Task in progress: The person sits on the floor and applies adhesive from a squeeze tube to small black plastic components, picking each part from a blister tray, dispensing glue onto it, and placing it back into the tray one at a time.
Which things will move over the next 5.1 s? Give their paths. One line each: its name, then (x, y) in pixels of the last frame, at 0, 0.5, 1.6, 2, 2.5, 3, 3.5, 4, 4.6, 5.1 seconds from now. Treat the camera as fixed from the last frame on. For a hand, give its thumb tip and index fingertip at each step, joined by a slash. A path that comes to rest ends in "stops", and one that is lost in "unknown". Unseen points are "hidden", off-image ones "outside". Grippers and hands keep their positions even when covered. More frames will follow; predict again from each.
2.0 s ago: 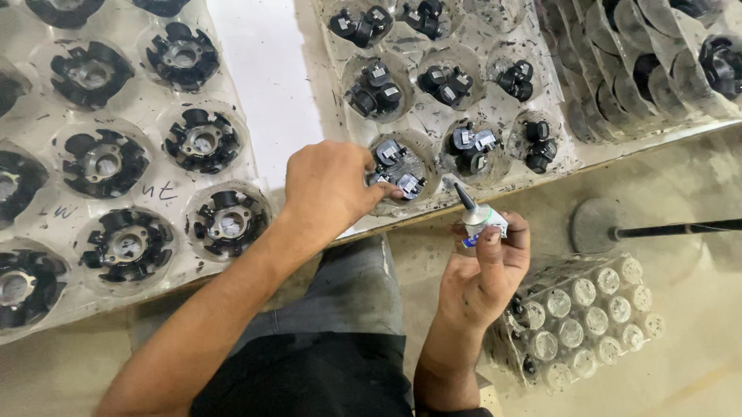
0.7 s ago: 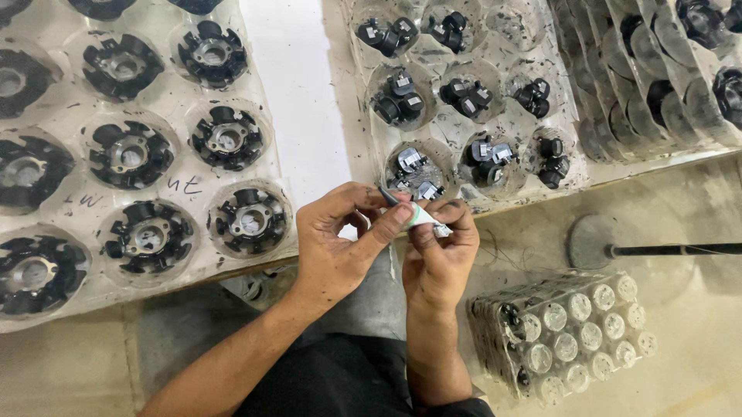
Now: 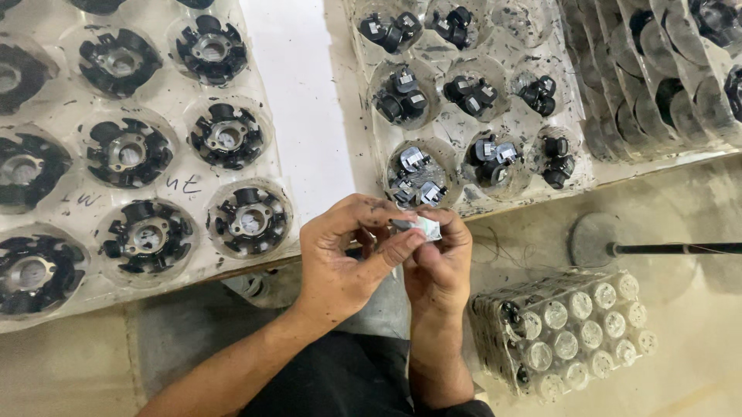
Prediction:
white glue tube with dark nozzle: (422, 228) (417, 218) (450, 227) (408, 231) (381, 231) (383, 237) (381, 233) (377, 230) (385, 203) (380, 212)
small black plastic component: (388, 105) (388, 105) (361, 186) (354, 194) (338, 197) (336, 196) (333, 191) (333, 188) (340, 193) (338, 200)
left hand: (409, 234)/(401, 220) (388, 237)/(374, 194) (381, 209)/(374, 152) (344, 206)/(342, 157) (331, 217)/(326, 162) (331, 219)/(327, 165) (332, 215)/(324, 161) (340, 216)/(333, 163) (325, 202)/(342, 176) (324, 209)/(341, 182)
right hand: (427, 251)/(427, 215) (426, 233)/(431, 209) (442, 234)/(475, 234) (398, 229)/(431, 239) (382, 228)/(397, 236) (383, 235)/(397, 243) (380, 235)/(398, 241) (371, 229)/(395, 236) (377, 214)/(416, 205) (369, 217)/(397, 222)

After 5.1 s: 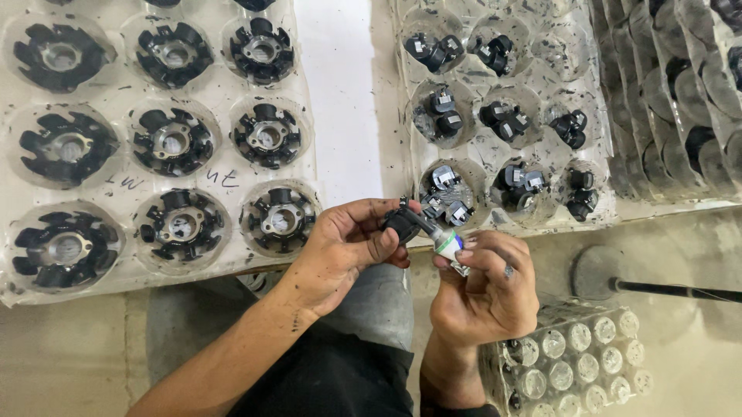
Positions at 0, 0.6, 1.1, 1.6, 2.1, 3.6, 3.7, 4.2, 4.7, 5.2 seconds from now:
white glue tube with dark nozzle: (448, 243) (439, 249) (503, 243) (526, 247) (537, 246) (469, 257) (465, 258) (453, 259) (441, 253) (450, 247)
small black plastic component: (401, 224) (394, 230) (407, 143) (430, 128) stops
small black plastic component: (442, 102) (442, 102) (442, 102) (442, 102) (442, 102) (421, 211) (417, 212) (407, 213) (393, 205) (411, 225)
left hand: (392, 233)/(406, 207) (377, 233)/(401, 221) (412, 165)/(407, 126) (431, 145)/(407, 107) (423, 96)/(461, 102) (424, 233)/(431, 182) (412, 231)/(428, 182) (398, 235)/(420, 185) (394, 227)/(401, 181) (408, 242)/(417, 211)
right hand: (434, 246)/(466, 256) (430, 251)/(457, 260) (495, 250)/(526, 257) (520, 254)/(547, 264) (521, 254)/(557, 256) (453, 255)/(488, 268) (449, 255)/(483, 268) (443, 255)/(470, 268) (432, 250)/(460, 264) (441, 246)/(470, 260)

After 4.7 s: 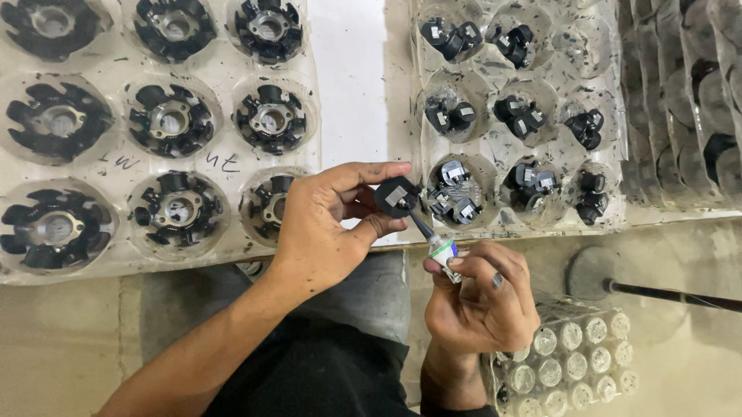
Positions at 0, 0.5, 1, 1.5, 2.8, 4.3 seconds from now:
white glue tube with dark nozzle: (442, 250) (453, 245) (444, 247) (515, 250) (518, 247) (430, 262)
small black plastic component: (395, 197) (413, 219) (403, 218) (437, 93) hidden (449, 87)
small black plastic component: (461, 115) (461, 115) (461, 115) (461, 115) hidden (382, 207)
left hand: (394, 220)/(404, 172) (408, 236)/(419, 204) (390, 225)/(417, 209) (435, 116)/(446, 79) (455, 123)/(463, 103) (383, 231)/(391, 183)
right hand: (433, 246)/(462, 263) (443, 242)/(472, 259) (433, 246)/(462, 258) (510, 253)/(538, 268) (506, 255)/(537, 257) (415, 261)/(447, 271)

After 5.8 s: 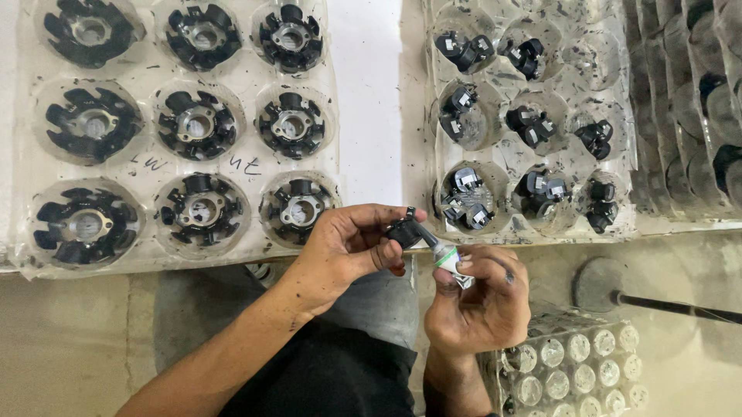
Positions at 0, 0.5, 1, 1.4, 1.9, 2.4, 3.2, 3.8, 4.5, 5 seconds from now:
white glue tube with dark nozzle: (446, 257) (443, 256) (492, 268) (532, 283) (556, 287) (625, 324) (514, 286) (450, 279) (437, 276) (453, 268)
small black plastic component: (405, 231) (401, 231) (419, 195) (493, 125) (487, 129) (481, 132) stops
small black plastic component: (539, 206) (539, 206) (539, 206) (539, 206) (539, 206) (510, 213) (447, 229) (408, 235) (393, 228) (396, 229)
left hand: (403, 250)/(417, 217) (393, 242)/(414, 222) (418, 225)/(424, 182) (479, 137)/(492, 111) (495, 139)/(516, 133) (547, 205)/(556, 205) (445, 253)/(459, 208) (403, 256)/(418, 214) (387, 249)/(400, 208) (397, 250)/(407, 210)
right hand: (440, 260)/(470, 265) (431, 256)/(459, 263) (485, 271)/(513, 278) (530, 289)/(555, 298) (556, 293)/(569, 303) (621, 345)/(639, 344) (490, 282)/(524, 302) (441, 277)/(467, 294) (428, 276)/(450, 286) (431, 267)/(475, 275)

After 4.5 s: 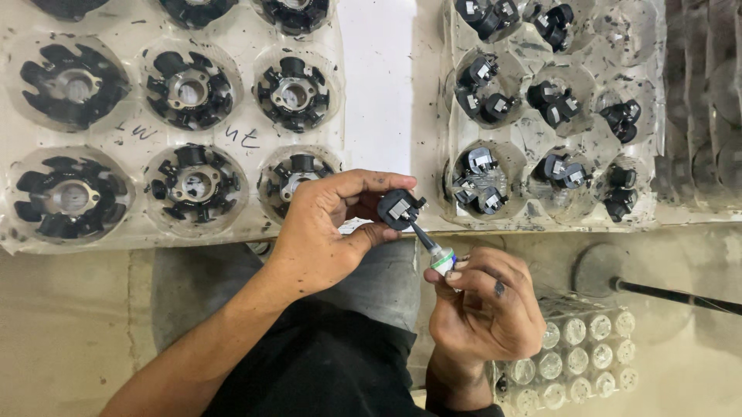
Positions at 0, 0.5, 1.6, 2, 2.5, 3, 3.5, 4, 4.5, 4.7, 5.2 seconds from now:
white glue tube with dark nozzle: (443, 262) (461, 255) (437, 244) (558, 289) (604, 323) (614, 321) (618, 320) (540, 294) (481, 294) (471, 289) (456, 287)
small black plastic component: (398, 210) (401, 211) (394, 214) (469, 179) (519, 193) (555, 203) stops
small black plastic component: (553, 168) (553, 168) (553, 168) (553, 168) hidden hidden hidden (479, 224) (445, 235) (434, 234) (418, 229)
left hand: (391, 232)/(406, 188) (402, 233)/(413, 190) (387, 221)/(412, 205) (461, 201)/(477, 161) (532, 186)/(557, 182) (538, 188)/(574, 173) (550, 171)/(599, 156) (482, 256)/(501, 203) (430, 249)/(459, 210) (418, 250)/(446, 213) (404, 250)/(434, 207)
right hand: (434, 262)/(457, 274) (437, 252)/(485, 263) (430, 251)/(454, 258) (555, 285)/(588, 311) (604, 324)/(632, 349) (614, 329)/(639, 346) (603, 318)/(627, 338) (531, 296)/(555, 306) (465, 290)/(498, 304) (459, 283)/(492, 301) (440, 280)/(473, 299)

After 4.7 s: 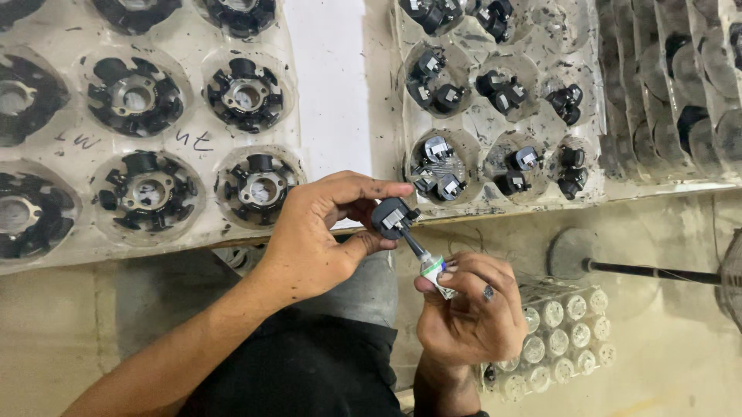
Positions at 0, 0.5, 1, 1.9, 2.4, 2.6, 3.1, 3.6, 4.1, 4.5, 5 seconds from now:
white glue tube with dark nozzle: (432, 268) (417, 267) (415, 249) (409, 256) (505, 286) (544, 308) (546, 298) (558, 293) (544, 289) (481, 287) (428, 273)
small black plastic component: (392, 218) (377, 214) (371, 212) (370, 228) (398, 191) (465, 162) hidden hidden hidden (503, 158) (503, 158)
small black plastic component: (525, 159) (525, 159) (525, 159) (525, 159) (525, 159) (525, 159) (525, 159) (535, 157) (549, 156) (425, 218) (381, 214)
left hand: (380, 235)/(401, 196) (366, 237)/(390, 192) (377, 235)/(384, 193) (363, 240)/(383, 215) (400, 218)/(405, 177) (467, 186)/(472, 147) (492, 147)/(495, 146) (524, 157)/(529, 145) (536, 182)/(543, 149) (423, 249)/(436, 196) (389, 237)/(392, 185)
right hand: (421, 264)/(451, 276) (403, 262)/(434, 276) (401, 251)/(432, 258) (392, 256)/(424, 264) (504, 286)/(531, 300) (547, 315)/(568, 329) (546, 301)/(559, 315) (548, 293)/(572, 306) (528, 287)/(558, 301) (471, 291)/(495, 296) (416, 272)/(445, 279)

